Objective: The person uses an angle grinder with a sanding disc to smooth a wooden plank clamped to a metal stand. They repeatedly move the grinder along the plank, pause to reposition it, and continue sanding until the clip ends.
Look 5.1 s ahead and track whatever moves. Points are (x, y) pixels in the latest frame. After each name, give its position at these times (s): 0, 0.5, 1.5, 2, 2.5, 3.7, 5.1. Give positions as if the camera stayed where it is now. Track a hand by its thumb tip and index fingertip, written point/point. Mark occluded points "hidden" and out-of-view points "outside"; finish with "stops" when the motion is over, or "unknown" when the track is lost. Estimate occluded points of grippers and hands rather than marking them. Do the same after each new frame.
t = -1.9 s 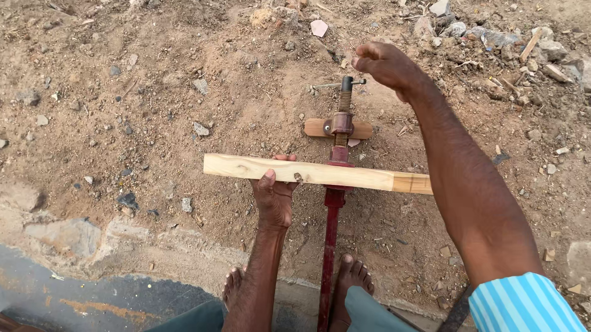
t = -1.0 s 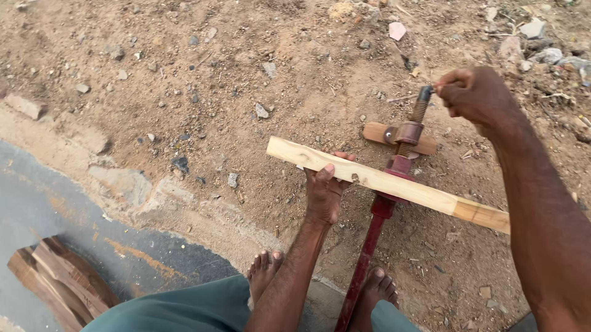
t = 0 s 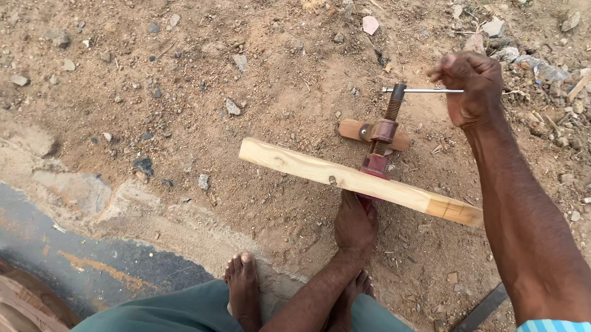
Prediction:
orange angle grinder with blue sanding disc: hidden hidden outside outside outside (399, 291) (285, 256)
clamp screw with metal T-handle: (401, 90) (377, 89) (399, 91) stops
left hand: (377, 202)/(342, 176) (397, 110)/(387, 108) outside outside outside outside/(354, 300) outside/(274, 279)
right hand: (438, 40)/(440, 62) (361, 1)/(376, 6) outside outside outside (374, 316)/(390, 280) (258, 297)/(287, 254)

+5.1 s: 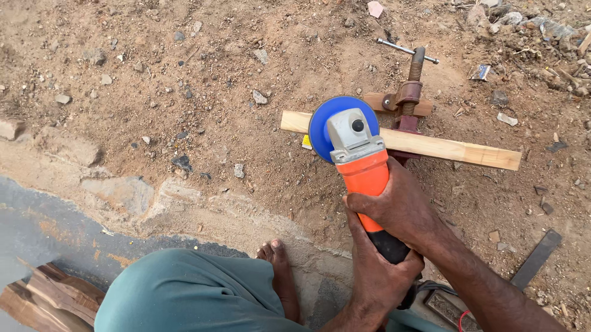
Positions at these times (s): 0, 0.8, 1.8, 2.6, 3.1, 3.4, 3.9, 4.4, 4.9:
orange angle grinder with blue sanding disc: (363, 171) (278, 164) (299, 166) (305, 163) (365, 172) (382, 175) (282, 153) (293, 175) (338, 187)
left hand: (418, 251)/(351, 200) (321, 246)/(272, 187) (340, 251)/(286, 192) (347, 250)/(301, 191) (409, 251)/(359, 198) (415, 258)/(360, 191) (320, 234)/(278, 182) (309, 261)/(274, 198) (356, 269)/(309, 210)
right hand: (348, 203)/(363, 171) (256, 193)/(285, 172) (277, 195)/(306, 177) (279, 192)/(307, 170) (341, 197)/(366, 177) (354, 198)/(378, 183) (260, 177)/(284, 153) (269, 199)/(290, 184) (315, 209)/(332, 192)

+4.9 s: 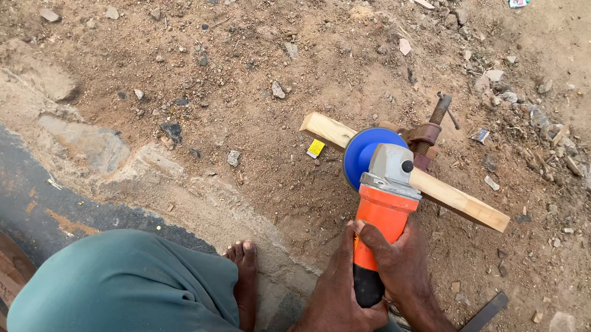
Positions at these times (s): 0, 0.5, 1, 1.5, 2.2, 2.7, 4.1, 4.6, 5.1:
orange angle grinder with blue sanding disc: (384, 207) (428, 221) (467, 232) (497, 238) (520, 249) (541, 260) (463, 222) (500, 235) (518, 249)
left hand: (383, 300)/(341, 223) (430, 311)/(386, 237) (448, 291)/(398, 229) (484, 299)/(432, 235) (551, 328)/(491, 253) outside/(514, 266) (480, 304)/(430, 235) (524, 319)/(462, 246) outside/(474, 260)
right hand: (360, 225)/(373, 211) (413, 241)/(414, 226) (450, 250)/(454, 234) (479, 254)/(487, 240) (497, 260)/(508, 254) (516, 271)/(532, 266) (452, 242)/(448, 227) (485, 251)/(487, 237) (495, 259)/(506, 253)

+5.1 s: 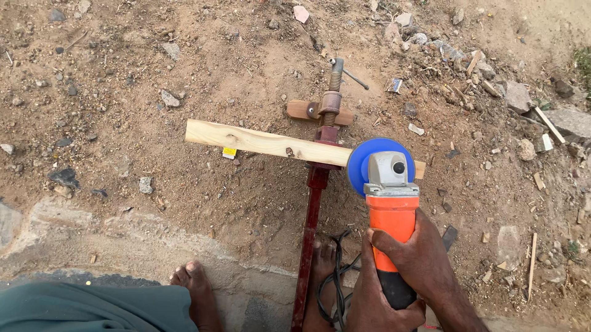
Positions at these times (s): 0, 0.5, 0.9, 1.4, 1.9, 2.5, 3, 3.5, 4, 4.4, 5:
orange angle grinder with blue sanding disc: (392, 213) (413, 219) (392, 221) (250, 215) (304, 221) (368, 222) (386, 223) (414, 232) (318, 210) (282, 203) (383, 214)
left hand: (415, 298)/(362, 234) (191, 243)/(198, 257) (264, 259)/(232, 241) (294, 305)/(231, 244) (329, 305)/(274, 242) (394, 306)/(337, 239) (410, 313)/(361, 238) (436, 331)/(385, 247) (350, 302)/(283, 237) (334, 295)/(258, 232) (423, 299)/(356, 234)
right hand: (370, 232)/(387, 218) (389, 239)/(408, 227) (374, 240)/(388, 222) (227, 251)/(245, 213) (283, 250)/(296, 224) (348, 244)/(362, 224) (364, 244)/(385, 228) (389, 251)/(413, 241) (302, 241)/(310, 215) (268, 241)/(281, 202) (368, 238)/(380, 214)

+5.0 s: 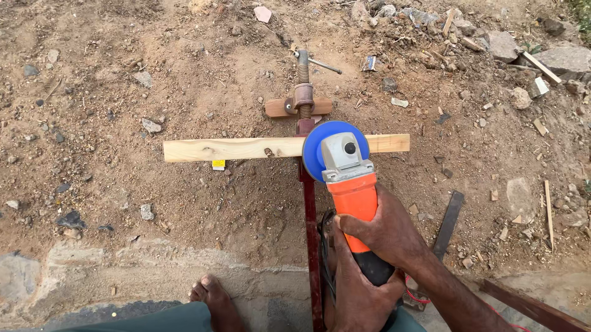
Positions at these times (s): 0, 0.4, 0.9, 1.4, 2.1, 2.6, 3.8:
orange angle grinder with blue sanding disc: (354, 195) (370, 192) (393, 192) (331, 200) (252, 220) (315, 215) (402, 206)
left hand: (404, 270)/(333, 219) (414, 270)/(348, 218) (437, 269)/(380, 211) (368, 284)/(305, 228) (298, 297)/(232, 249) (349, 289)/(290, 240) (440, 299)/(379, 224)
right hand: (340, 221)/(353, 195) (351, 217)/(368, 198) (374, 215)/(393, 199) (315, 229)/(326, 203) (230, 255)/(244, 220) (300, 242)/(312, 217) (380, 230)/(400, 216)

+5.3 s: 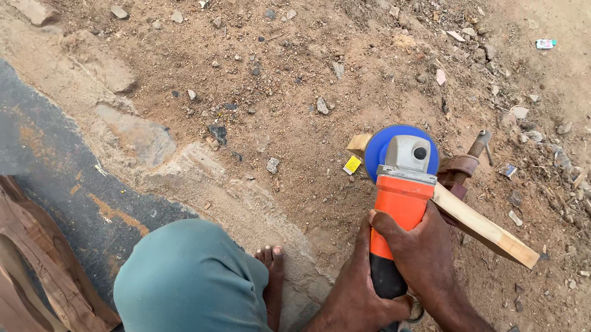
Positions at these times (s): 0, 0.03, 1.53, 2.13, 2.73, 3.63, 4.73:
orange angle grinder with blue sanding disc: (402, 198) (399, 195) (443, 215) (423, 195) (470, 229) (544, 266) outside
left hand: (412, 301)/(365, 213) (408, 298)/(362, 211) (451, 292)/(409, 221) (431, 288)/(386, 212) (490, 322)/(432, 236) outside/(513, 270) outside/(558, 301)
right hand: (374, 217)/(394, 207) (371, 214)/(391, 204) (417, 227)/(431, 216) (412, 210)/(428, 195) (448, 239)/(461, 229) (539, 278)/(528, 266) (581, 305)/(584, 299)

